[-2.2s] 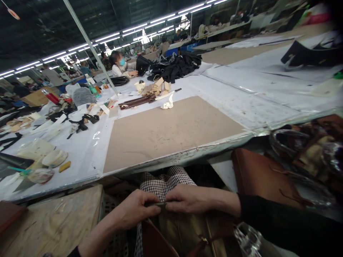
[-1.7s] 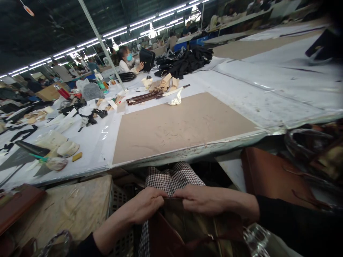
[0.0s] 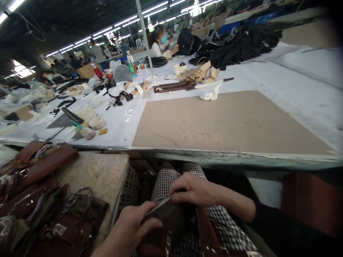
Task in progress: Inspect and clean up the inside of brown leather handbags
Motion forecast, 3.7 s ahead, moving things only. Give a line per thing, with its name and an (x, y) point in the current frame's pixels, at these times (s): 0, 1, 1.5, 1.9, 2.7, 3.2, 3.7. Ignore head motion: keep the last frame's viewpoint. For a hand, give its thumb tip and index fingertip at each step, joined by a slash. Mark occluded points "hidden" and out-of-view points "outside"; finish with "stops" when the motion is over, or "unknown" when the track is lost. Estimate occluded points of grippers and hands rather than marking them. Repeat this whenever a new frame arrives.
brown leather and olive handbag: (180, 228) (180, 223) (177, 221) (176, 221) (179, 224) (178, 224) (175, 221)
left hand: (159, 221)/(160, 217) (157, 207)/(160, 204) (156, 203)/(160, 204) (156, 203)/(160, 203) (157, 204)/(159, 205) (158, 200)/(159, 204) (160, 198)/(161, 192)
right hand: (173, 202)/(170, 203) (172, 200)/(167, 194) (171, 195)/(165, 196) (170, 195)/(164, 195) (171, 195)/(170, 197) (173, 196)/(170, 197) (172, 194)/(165, 187)

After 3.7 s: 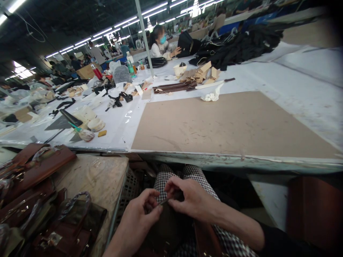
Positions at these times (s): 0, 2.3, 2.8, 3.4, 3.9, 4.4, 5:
brown leather and olive handbag: (177, 232) hidden (168, 237) (173, 248) outside outside outside
right hand: (173, 202)/(166, 194) (174, 197)/(165, 197) (172, 199)/(171, 201) (166, 214)/(172, 220) (169, 190)/(166, 183) (163, 204)/(159, 202) (153, 229)/(153, 226)

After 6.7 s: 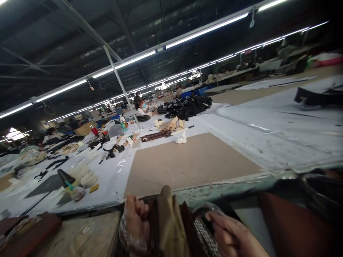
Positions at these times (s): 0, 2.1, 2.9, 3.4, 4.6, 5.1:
brown leather and olive handbag: (170, 227) outside outside outside (158, 253) outside
left hand: (129, 193)/(136, 205) outside (111, 252)/(112, 240) outside outside unknown
right hand: (219, 208)/(217, 219) outside/(168, 256) (164, 241)/(173, 242) (163, 252)/(171, 252) (170, 251)/(171, 250) (168, 256)/outside

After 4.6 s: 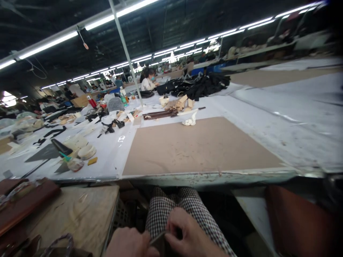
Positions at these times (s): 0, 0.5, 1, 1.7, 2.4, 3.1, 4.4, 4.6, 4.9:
brown leather and olive handbag: (163, 248) outside outside outside outside outside outside (184, 256) outside
right hand: (172, 234)/(174, 235) (169, 238)/(175, 241) (168, 245)/(174, 250) (171, 246)/(176, 252) (170, 228)/(172, 225) (172, 221)/(172, 211) (206, 238)/(202, 230) (204, 236)/(198, 231) (205, 246)/(208, 252)

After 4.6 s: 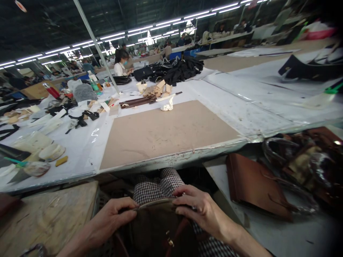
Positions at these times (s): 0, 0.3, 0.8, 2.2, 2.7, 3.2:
brown leather and olive handbag: (160, 231) (159, 235) (157, 232) (159, 240) (156, 246) (157, 244)
left hand: (138, 211)/(140, 218) (136, 214)/(134, 220) (140, 212)/(143, 214) (153, 221)/(142, 225) (152, 231)/(143, 223) (152, 217)/(139, 224)
right hand: (177, 208)/(172, 206) (178, 216)/(180, 221) (176, 205)/(181, 213) (174, 208)/(172, 219) (159, 221)/(166, 226) (171, 218)/(177, 227)

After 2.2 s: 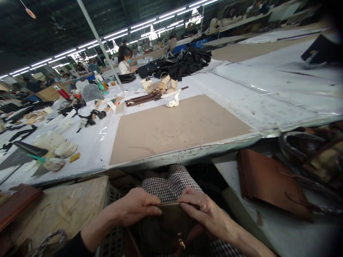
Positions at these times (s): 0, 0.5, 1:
left hand: (161, 214)/(151, 217) (161, 223)/(151, 216) (160, 210)/(147, 217)
right hand: (181, 203)/(179, 213) (167, 214)/(174, 219) (179, 212)/(185, 220)

